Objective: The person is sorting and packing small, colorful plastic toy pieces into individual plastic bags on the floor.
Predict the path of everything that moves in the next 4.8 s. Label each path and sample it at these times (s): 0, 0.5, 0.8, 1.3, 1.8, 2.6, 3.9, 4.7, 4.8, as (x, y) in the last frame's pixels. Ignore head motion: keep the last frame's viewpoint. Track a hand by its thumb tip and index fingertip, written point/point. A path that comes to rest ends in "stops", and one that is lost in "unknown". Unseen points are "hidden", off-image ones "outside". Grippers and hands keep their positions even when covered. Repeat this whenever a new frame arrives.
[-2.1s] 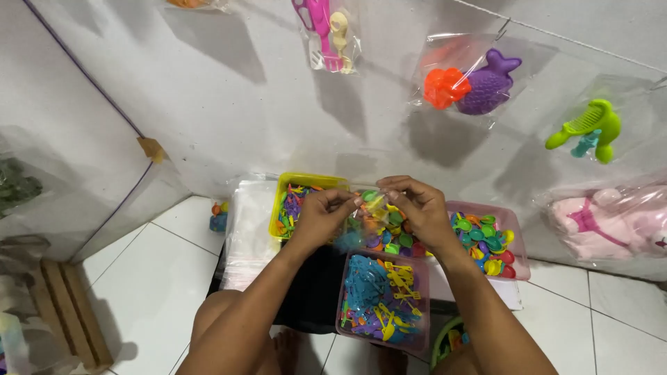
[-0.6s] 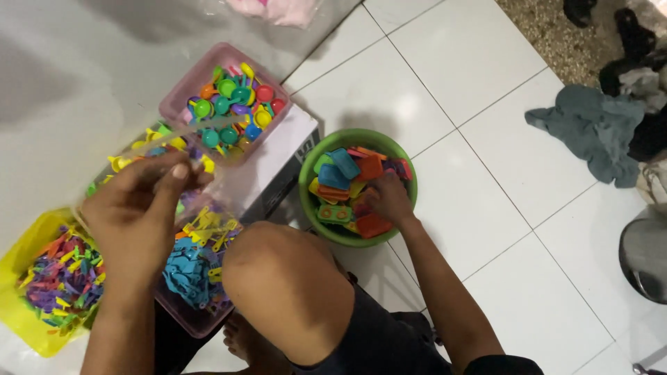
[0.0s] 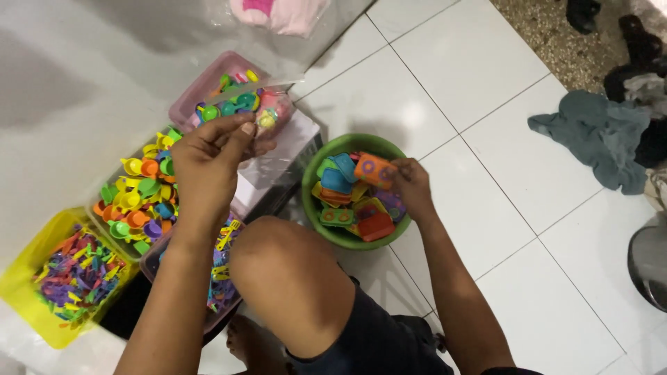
clear plastic bag: (253, 125) (304, 169) (330, 182) (353, 218) (371, 224) (371, 224) (368, 227) stops
orange toy stove: (375, 171) (408, 127) (395, 122) (417, 165) (396, 185) (393, 188) (380, 192) stops
left hand: (247, 128)/(249, 117) (300, 158)/(292, 145) (318, 174)/(307, 153) (353, 210)/(354, 190) (363, 221)/(367, 204) (365, 220)/(363, 204) (374, 214)/(370, 204) (366, 207)/(358, 191) (367, 208)/(359, 190)
right hand: (388, 166)/(393, 162) (417, 119)/(430, 94) (403, 111)/(417, 82) (424, 165)/(437, 139) (407, 181)/(414, 163) (403, 185)/(407, 172) (395, 183)/(399, 179) (383, 203)/(389, 180) (387, 200)/(390, 182)

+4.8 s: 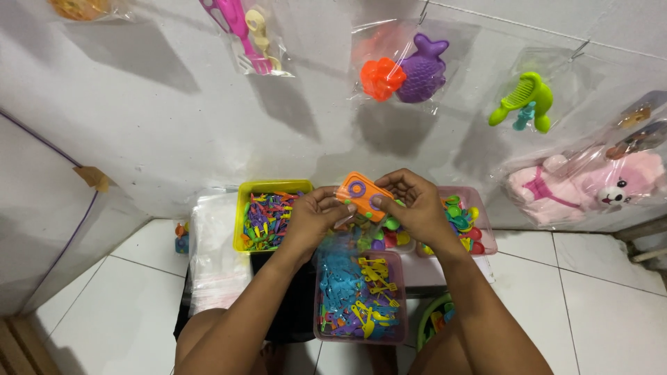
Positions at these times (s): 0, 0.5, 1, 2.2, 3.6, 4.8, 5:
clear plastic bag: (352, 227) (356, 222) (354, 220) (355, 217) (358, 209) (345, 192) (344, 192)
orange toy stove: (365, 196) (360, 208) (358, 208) (354, 205) (358, 211) (340, 211) (333, 215)
left hand: (355, 210)/(346, 193) (352, 204)/(347, 182) (352, 202)/(352, 193) (351, 199)/(345, 167) (348, 193)/(350, 184) (332, 186)/(334, 179) (329, 184)/(331, 177)
right hand: (374, 201)/(377, 184) (369, 216)/(370, 197) (362, 211)/(368, 201) (372, 201)/(371, 201) (371, 198)/(374, 196) (431, 241)/(434, 238) (433, 243)/(433, 232)

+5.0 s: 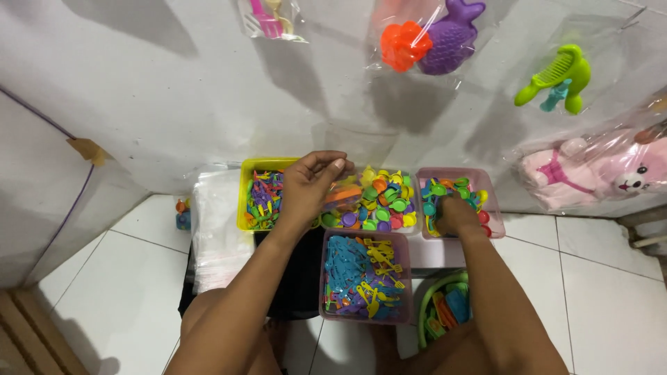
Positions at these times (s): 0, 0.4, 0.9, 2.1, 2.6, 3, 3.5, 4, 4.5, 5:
clear plastic bag: (356, 172) (356, 178) (369, 181) (381, 186) (371, 184) (376, 165) (386, 160) (374, 159) (360, 138) (360, 152)
orange toy stove: (344, 196) (339, 202) (346, 208) (360, 210) (356, 205) (361, 202) (367, 206) (366, 198) (361, 192) (358, 201)
teal toy frying pan: hidden hidden (443, 148) (383, 197) (367, 199) (374, 183) (380, 185) (373, 171) (367, 162) (365, 173)
left hand: (341, 163)/(342, 155) (341, 162)/(341, 155) (353, 174)/(354, 164) (365, 183)/(366, 174) (356, 170)/(359, 161) (363, 194)/(357, 171) (363, 192)/(365, 188) (364, 185)/(362, 173) (359, 172)/(359, 164) (354, 170)/(356, 166)
right hand: (441, 227)/(441, 216) (443, 224)/(442, 208) (444, 153)/(447, 145) (406, 171)/(413, 146) (376, 210)/(374, 186) (380, 187)/(380, 169) (386, 180)/(387, 169) (389, 178)/(390, 161) (382, 184)/(385, 176) (382, 187)/(384, 188)

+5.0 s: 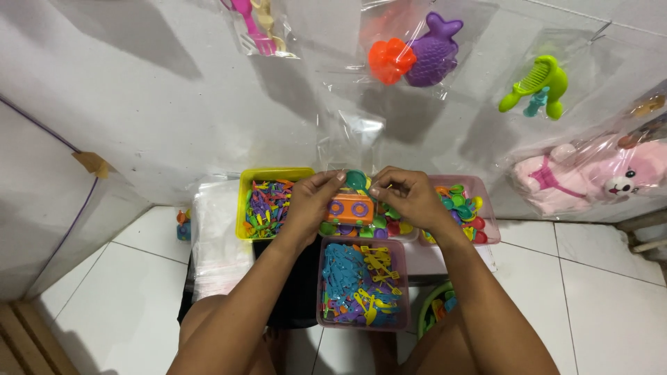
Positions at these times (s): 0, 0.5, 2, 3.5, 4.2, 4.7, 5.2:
clear plastic bag: (350, 161) (353, 156) (343, 176) (352, 188) (377, 195) (358, 193) (358, 184)
orange toy stove: (349, 208) (351, 208) (352, 203) (351, 216) (357, 225) (352, 208) (341, 210)
teal toy frying pan: (355, 181) (360, 182) (354, 173) (361, 199) (370, 212) (366, 204) (350, 208)
left hand: (345, 178)/(347, 174) (355, 182)/(349, 182) (339, 178)/(340, 174) (347, 182)/(353, 180) (364, 204)/(368, 198) (339, 178)/(343, 166) (340, 175)/(338, 165)
right hand: (372, 194)/(374, 196) (371, 188)/(374, 179) (378, 193)/(377, 182) (371, 182)/(370, 173) (389, 170)/(388, 165) (371, 181)/(370, 171) (398, 160)/(394, 167)

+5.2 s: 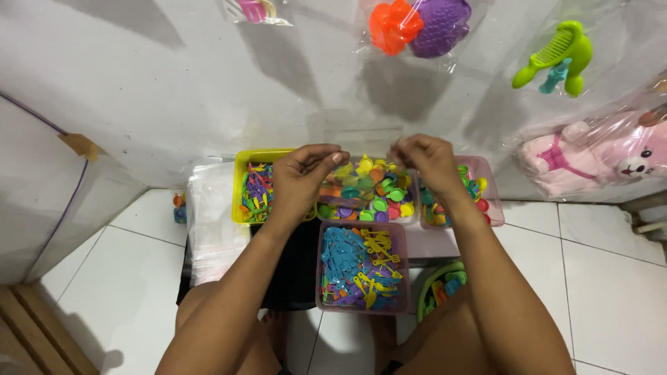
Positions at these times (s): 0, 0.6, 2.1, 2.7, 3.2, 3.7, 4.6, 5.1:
clear plastic bag: (360, 167) (349, 173) (369, 194) (370, 194) (366, 191) (363, 188) (363, 190) (358, 190)
orange toy stove: (342, 194) (329, 197) hidden hidden hidden (347, 201) (350, 206) (346, 207)
teal toy frying pan: (351, 192) (338, 194) (357, 203) stops
purple toy pot: (381, 217) (381, 217) (386, 169) (385, 175) (374, 170) (366, 164) (369, 180) (364, 174)
left hand: (341, 156)/(338, 147) (340, 160)/(330, 147) (364, 178)/(368, 169) (362, 179)/(369, 171) (356, 174)/(361, 169) (348, 164)/(352, 162) (353, 165)/(358, 163) (348, 160)/(352, 157)
right hand: (402, 141)/(398, 148) (390, 209)/(387, 212) (405, 179)/(402, 177) (404, 184)/(405, 182) (390, 176)/(389, 174) (381, 164)/(382, 165) (380, 172)/(380, 148) (380, 177)/(382, 173)

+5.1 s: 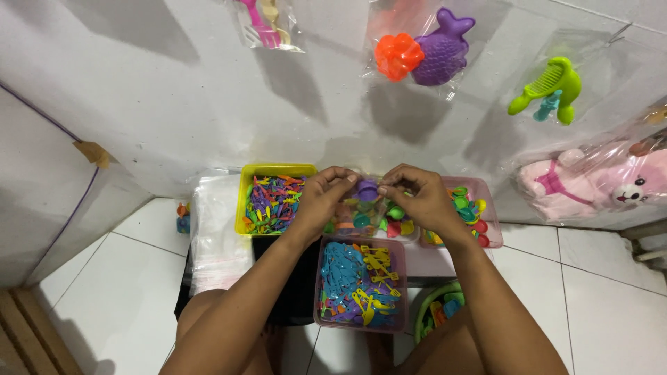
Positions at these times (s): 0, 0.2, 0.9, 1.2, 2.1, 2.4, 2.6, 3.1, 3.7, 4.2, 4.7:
clear plastic bag: (361, 204) (361, 203) (375, 199) (366, 187) (381, 165) (381, 159) (382, 158) (380, 158) (379, 159) (379, 159) (374, 162)
orange toy stove: (349, 221) (348, 221) (367, 221) (368, 220) (381, 216) (373, 204) (373, 204) (375, 204) (374, 202) (374, 207) (373, 211)
teal toy frying pan: (361, 221) (361, 220) (378, 215) (369, 214) hidden hidden hidden hidden (376, 190) (374, 193) (373, 197)
purple toy pot: (367, 190) (370, 194) (379, 185) (366, 179) (377, 198) (374, 185) (374, 186) (368, 183) (367, 179) (367, 182) (356, 180)
left hand: (353, 175)/(356, 173) (353, 173)/(357, 173) (373, 177)/(379, 167) (358, 167)/(365, 165) (378, 218)/(377, 192) (375, 207)/(371, 181) (376, 207)/(373, 183) (374, 201)/(373, 184) (376, 200)/(369, 183) (370, 198)/(364, 191) (369, 182)/(367, 166)
right hand: (382, 193)/(385, 189) (383, 194)/(388, 188) (391, 181)/(400, 174) (377, 186)/(385, 176) (393, 194)/(398, 162) (384, 203)/(386, 181) (383, 196)/(386, 186) (379, 192)/(379, 182) (378, 191)/(379, 179) (381, 191)/(380, 176) (375, 194)/(380, 181)

